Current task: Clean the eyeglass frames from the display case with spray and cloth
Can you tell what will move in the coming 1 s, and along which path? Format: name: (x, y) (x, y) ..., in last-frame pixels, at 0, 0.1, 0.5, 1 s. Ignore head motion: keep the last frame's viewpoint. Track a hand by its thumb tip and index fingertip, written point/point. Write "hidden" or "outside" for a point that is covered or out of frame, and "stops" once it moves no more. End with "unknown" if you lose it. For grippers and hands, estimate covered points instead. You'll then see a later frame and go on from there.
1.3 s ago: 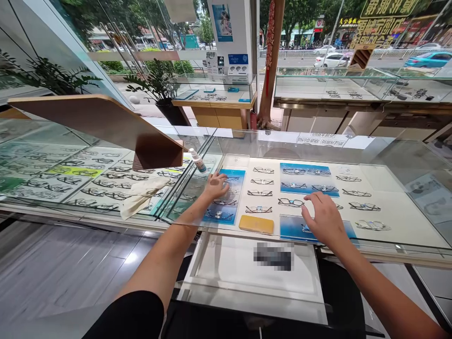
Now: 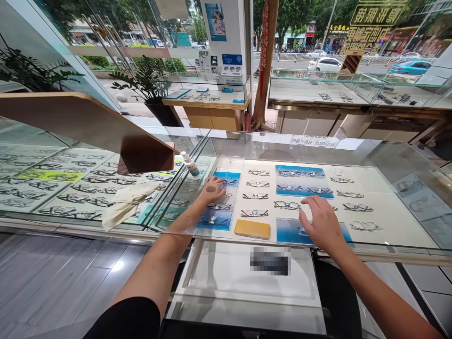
left hand: (224, 189)/(226, 184) (224, 189)/(226, 185) (229, 205)/(230, 199) (205, 329)/(229, 278)
right hand: (302, 211)/(301, 206) (302, 211)/(301, 206) (302, 210)/(301, 205) (309, 221)/(307, 215)

